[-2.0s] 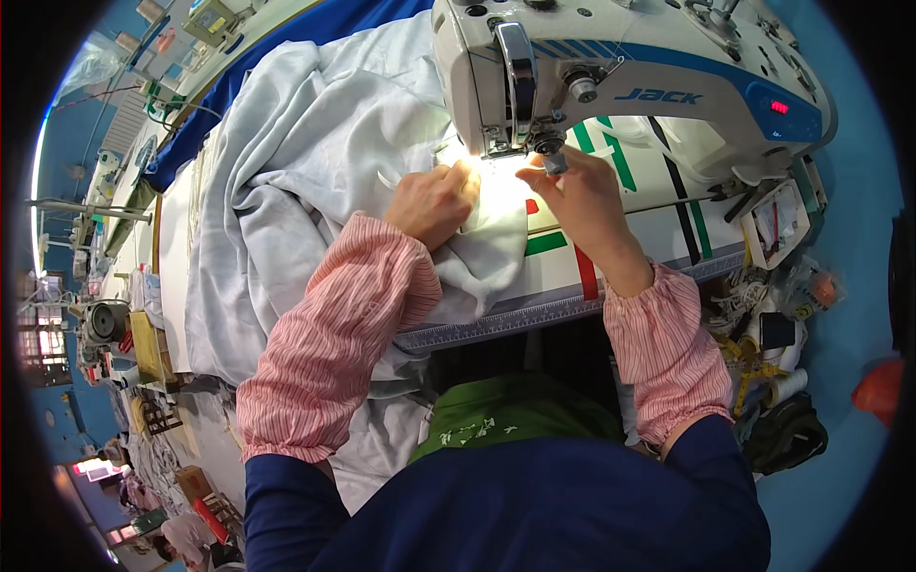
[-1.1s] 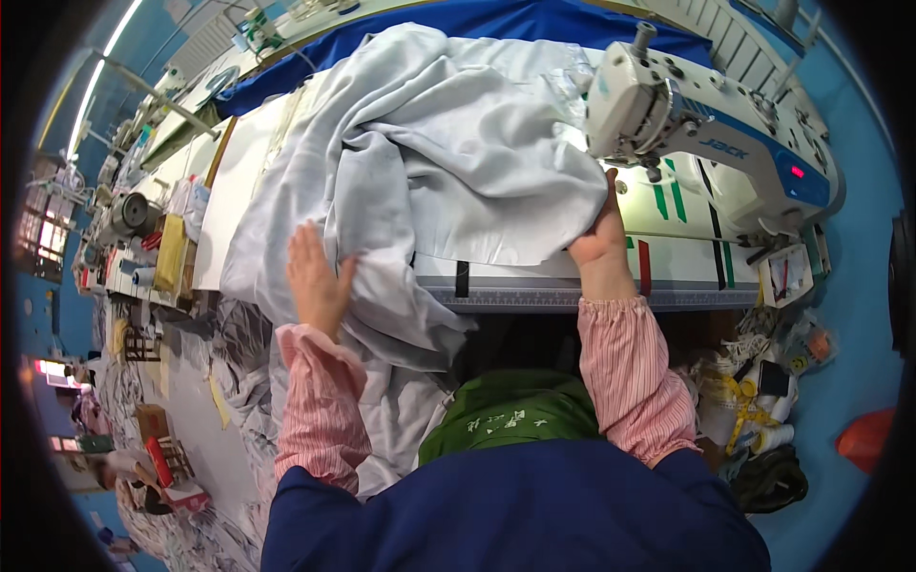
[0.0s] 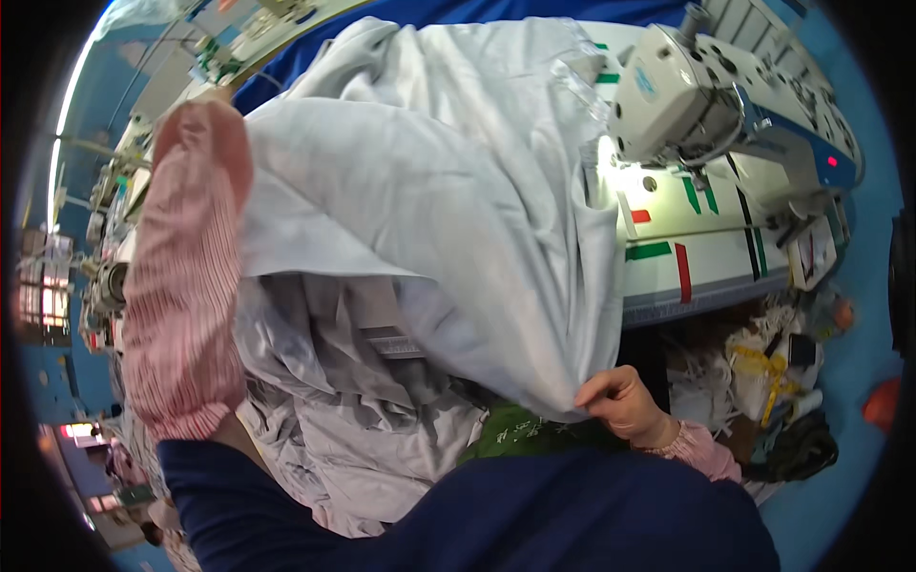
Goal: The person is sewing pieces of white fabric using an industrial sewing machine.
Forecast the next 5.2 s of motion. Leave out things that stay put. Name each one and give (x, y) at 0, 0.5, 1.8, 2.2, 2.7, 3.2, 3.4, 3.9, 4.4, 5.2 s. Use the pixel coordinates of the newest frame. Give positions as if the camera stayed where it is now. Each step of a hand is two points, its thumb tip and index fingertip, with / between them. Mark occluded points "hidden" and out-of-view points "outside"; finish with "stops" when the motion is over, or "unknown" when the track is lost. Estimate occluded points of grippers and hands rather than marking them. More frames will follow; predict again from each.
large pale blue-white fabric: (429, 214) (459, 230) (527, 265) (463, 279) (408, 283) (405, 301) (447, 281) (449, 219) (438, 197) (373, 173)
left hand: (235, 89)/(237, 78) (370, 172)/(335, 151) (505, 326)/(486, 295) (398, 368)/(408, 335) (342, 319)/(347, 335) (385, 359)/(374, 367) (448, 367)/(434, 374) (591, 281)/(607, 254) (584, 216)/(592, 183) (553, 117)/(545, 88)
right hand: (582, 409)/(575, 404) (575, 432)/(566, 426) (541, 478)/(526, 473) (476, 491)/(450, 470) (528, 287)/(525, 269) (536, 287)/(538, 284) (614, 339)/(620, 346) (634, 356)/(637, 352) (639, 294)/(640, 287) (626, 201)/(622, 196)

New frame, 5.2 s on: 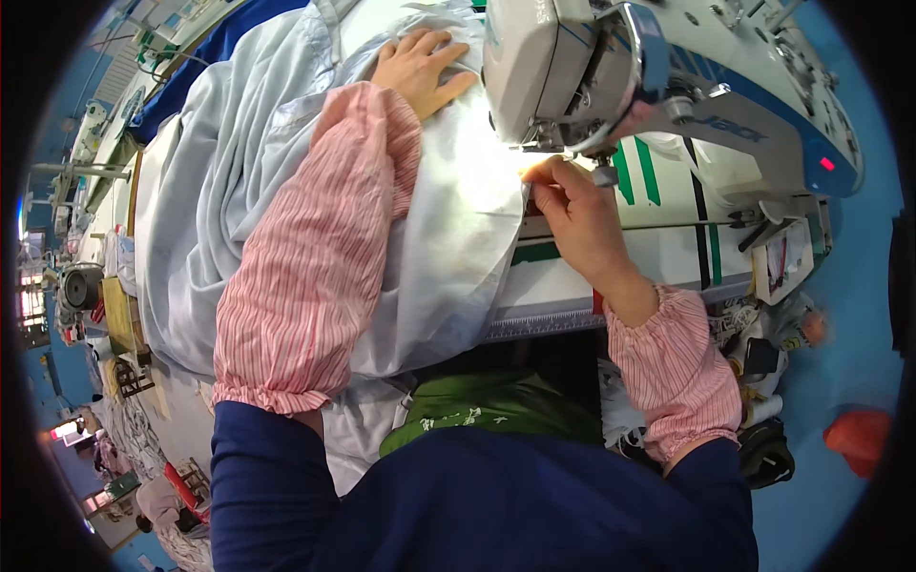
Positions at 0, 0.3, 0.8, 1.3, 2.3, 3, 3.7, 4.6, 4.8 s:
large pale blue-white fabric: (250, 172) (215, 222) (321, 328) (305, 434) (374, 487) (332, 332) (306, 196) (423, 213) (427, 208)
left hand: (464, 84)/(460, 50) (435, 158)/(430, 108) (243, 215)/(226, 193) (408, 498)/(418, 456) (478, 551)/(480, 547) (507, 348)/(523, 319) (494, 200)/(495, 156) (470, 71)/(474, 47) (463, 52)/(464, 34)
right hand: (534, 184)/(529, 179) (512, 207)/(504, 188) outside/(398, 550) (418, 563)/(440, 549) (482, 557)/(494, 547) (538, 474)/(528, 479) (549, 404)/(545, 399) (555, 259)/(541, 249) (549, 224)/(534, 213)

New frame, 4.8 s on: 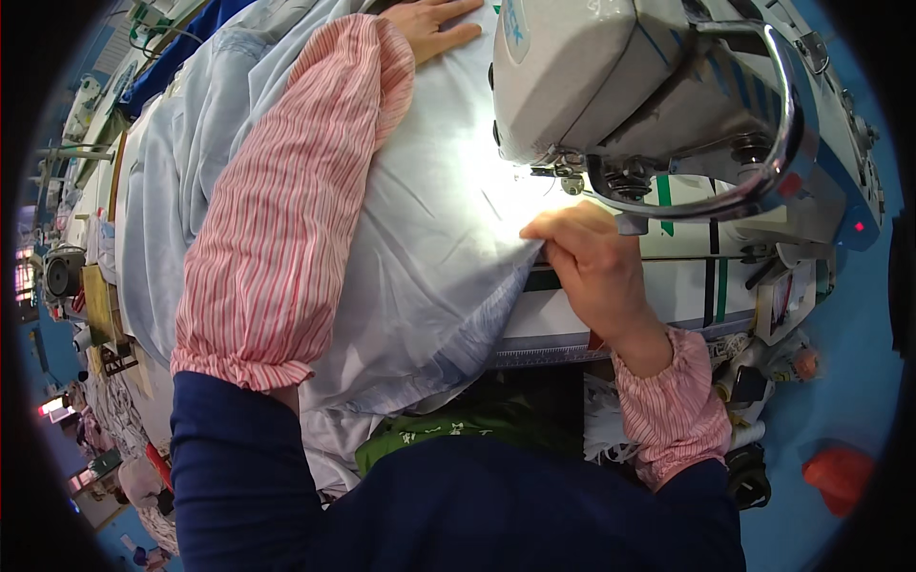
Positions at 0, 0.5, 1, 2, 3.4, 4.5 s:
large pale blue-white fabric: (415, 214) (401, 224) (307, 294) (306, 427) (360, 233) (363, 189)
left hand: (470, 40)/(473, 20) (447, 36)/(443, 24) (365, 373)/(355, 358) outside (298, 168)/(261, 134) (313, 6)/(299, 7)
right hand: (550, 246)/(535, 233) (569, 290)/(557, 269) (439, 411)/(428, 397) (492, 552)/(486, 556) (510, 444)/(509, 439) (531, 312)/(530, 307)

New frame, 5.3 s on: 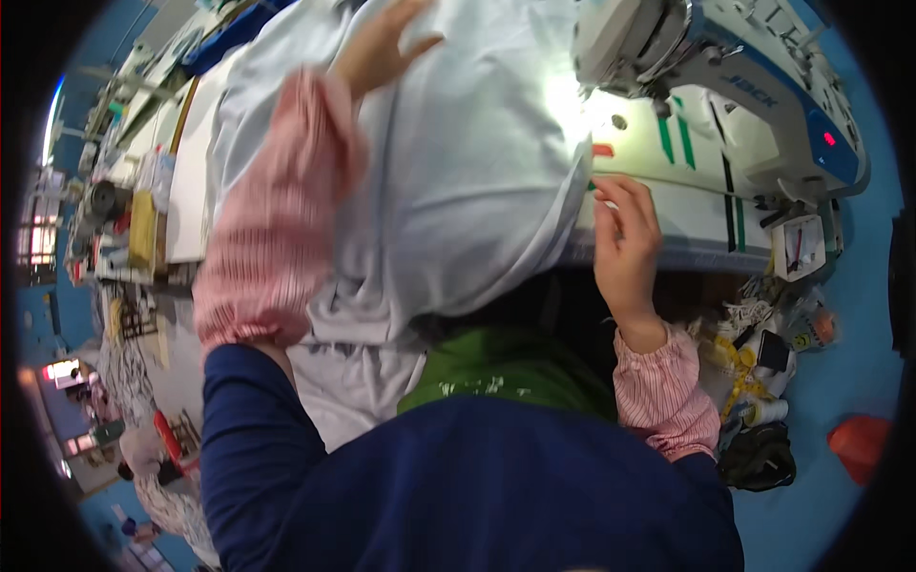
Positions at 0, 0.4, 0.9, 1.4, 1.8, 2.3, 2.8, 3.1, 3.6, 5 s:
large pale blue-white fabric: (415, 179) (370, 187) (323, 208) (373, 254) (395, 280) (400, 269) (403, 254) (419, 288) (432, 266) (463, 180)
left hand: (445, 31)/(446, 10) (518, 295)/(502, 257) (341, 281)/(350, 282) (321, 343)/(317, 326) (407, 333)/(391, 314) (374, 341)/(372, 331) (358, 346)/(355, 340) (485, 486)/(494, 484) (521, 487)/(528, 483) (521, 122)/(511, 72)
right hand: (603, 210)/(599, 198) (543, 240)/(541, 220) (505, 290)/(499, 274) (543, 461)/(535, 452) (531, 490)/(522, 479) (529, 494)/(520, 484) (531, 496)/(524, 485) (528, 499)/(520, 487) (564, 445)/(562, 440) (573, 326)/(570, 313)

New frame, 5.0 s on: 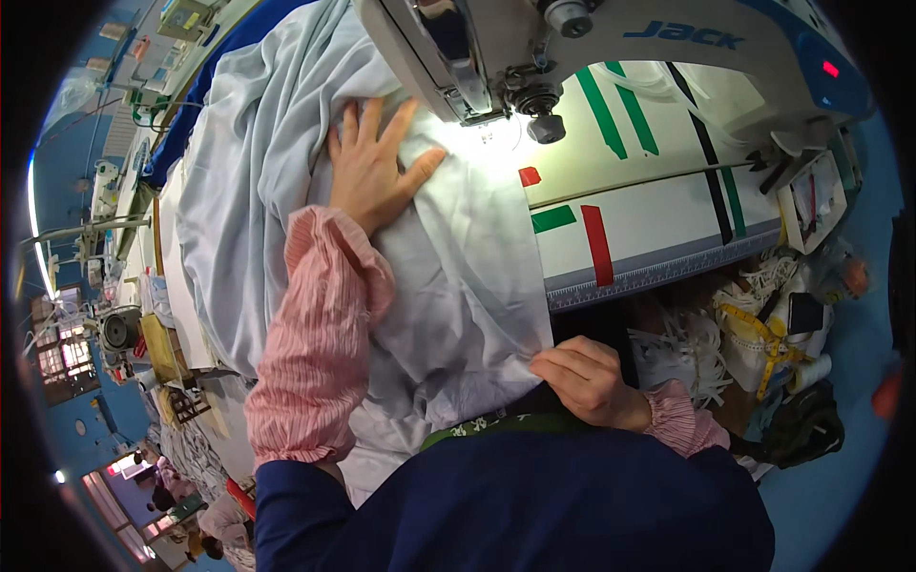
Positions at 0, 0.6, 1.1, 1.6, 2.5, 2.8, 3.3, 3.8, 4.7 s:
large pale blue-white fabric: (401, 243) (390, 221) (381, 200) (396, 219) (345, 258) (322, 327) (380, 455) (369, 454) (268, 453)
left hand: (437, 161)/(411, 106) (404, 82)/(390, 42) (400, 29)/(378, 3) (383, 18)/(366, 15) (412, 392)/(416, 379) (193, 367)/(198, 351) (411, 536)/(403, 537) (498, 528)/(511, 529) (252, 518)/(261, 503)
right hand: (548, 371)/(539, 363) (534, 276)/(522, 265) (511, 185)/(495, 172) (534, 350)/(525, 337) (459, 436)/(450, 418) (417, 567)/(409, 545) (511, 549)/(514, 533) (515, 548)/(524, 539) (327, 442)/(314, 435)

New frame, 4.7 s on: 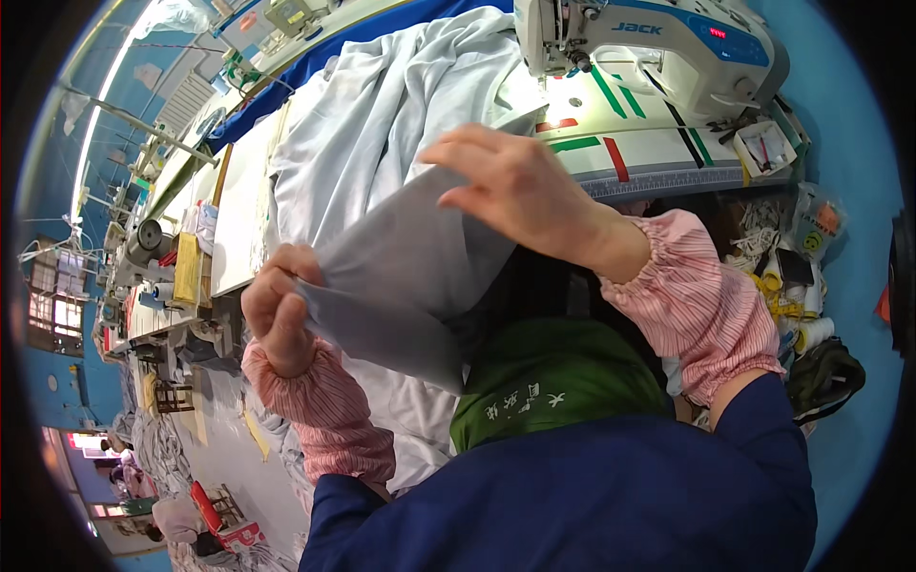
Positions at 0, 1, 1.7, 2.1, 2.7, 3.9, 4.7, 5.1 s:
large pale blue-white fabric: (394, 179) (452, 160) (451, 150) (443, 149) (445, 144) (435, 264) (447, 291) (454, 273)
left hand: (294, 296)/(302, 311) (374, 138)/(369, 135) (373, 68)/(371, 64) (380, 50)/(374, 44) (409, 36)/(398, 24) (479, 401)/(475, 398) (550, 358)/(522, 314) (490, 393)/(486, 391)
right hand: (444, 195)/(443, 175) (606, 286)/(594, 270) (583, 199)/(571, 186) (570, 156)/(561, 147) (578, 145)/(558, 124) (556, 349)/(547, 343) (603, 408)/(597, 401) (605, 406)/(602, 405)

